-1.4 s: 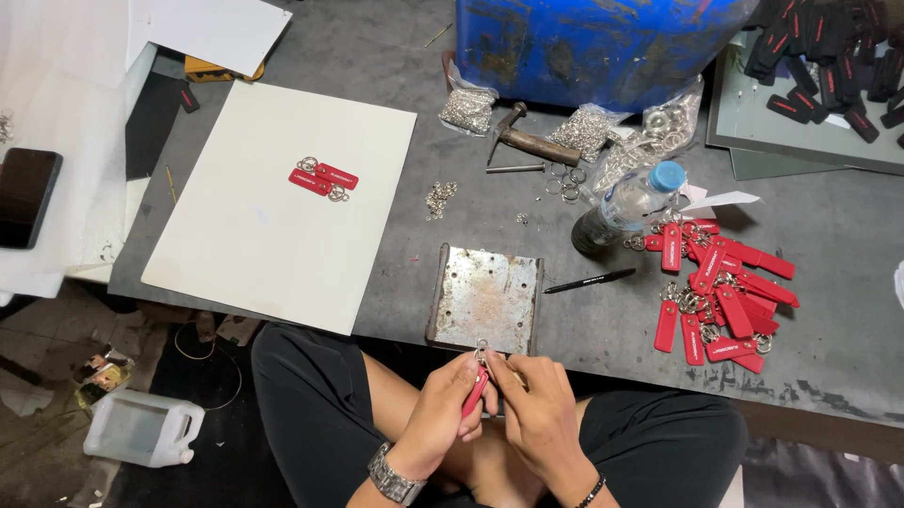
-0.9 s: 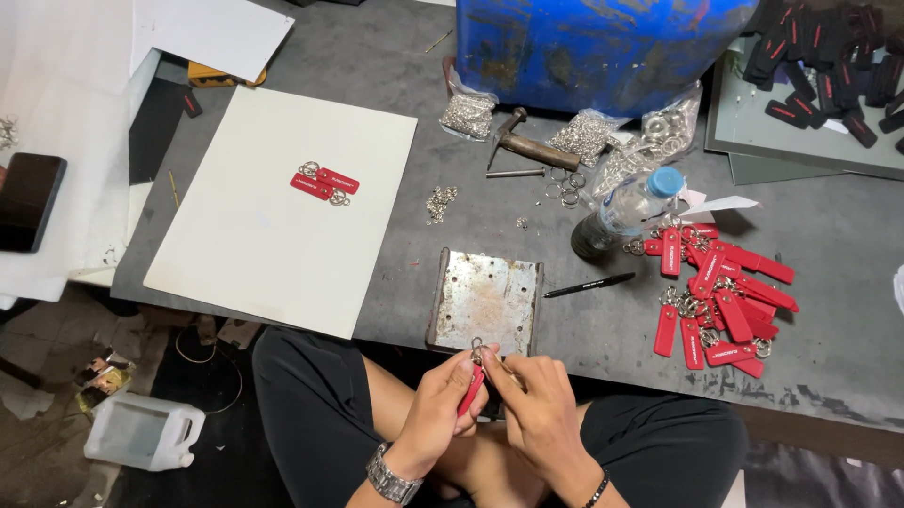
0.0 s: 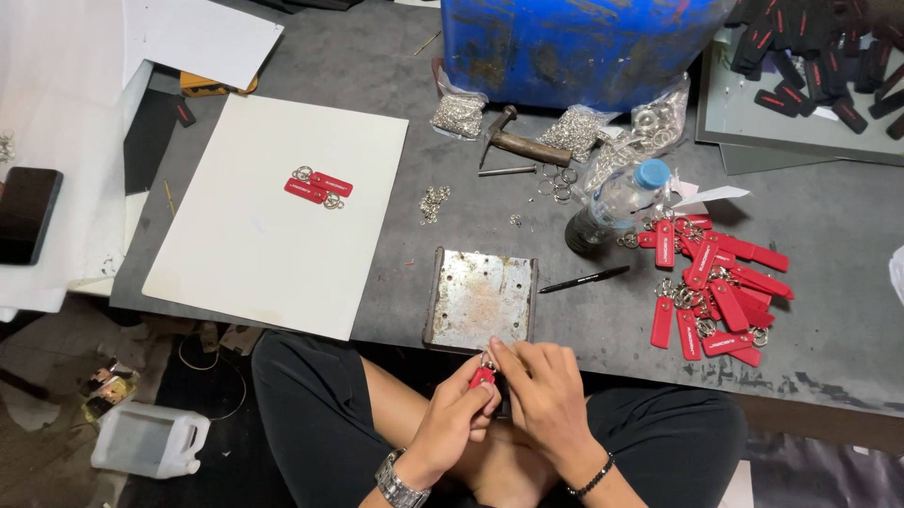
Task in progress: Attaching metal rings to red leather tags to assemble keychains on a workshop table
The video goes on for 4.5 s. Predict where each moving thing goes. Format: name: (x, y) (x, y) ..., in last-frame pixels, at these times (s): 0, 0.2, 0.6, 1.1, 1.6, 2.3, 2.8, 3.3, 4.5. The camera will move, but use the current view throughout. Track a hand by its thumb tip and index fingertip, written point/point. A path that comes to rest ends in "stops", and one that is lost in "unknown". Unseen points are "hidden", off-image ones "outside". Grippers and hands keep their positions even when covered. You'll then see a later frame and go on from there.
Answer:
red leather keychain with metal ring: (482, 378) (482, 377) (482, 377) (484, 375) (472, 380) (457, 357) (478, 342) (463, 346) (467, 347)
small brass-coloured snips: hidden hidden (543, 349) hidden hidden (496, 401) (520, 388) (508, 382) hidden
left hand: (490, 388)/(503, 372) (489, 388)/(507, 354) (488, 389)/(505, 351) (491, 388)/(507, 357) (439, 342)/(496, 332) (400, 324)/(466, 314) (455, 348)/(464, 323) (449, 347)/(461, 341) (444, 347)/(456, 348)
right hand: (504, 372)/(493, 338) (512, 366)/(496, 332) (533, 359)/(521, 327) (509, 370)/(500, 338) (505, 376)/(490, 341) (506, 412)/(480, 401) (494, 376)/(498, 371) (483, 382)/(500, 354) (506, 365)/(497, 369)

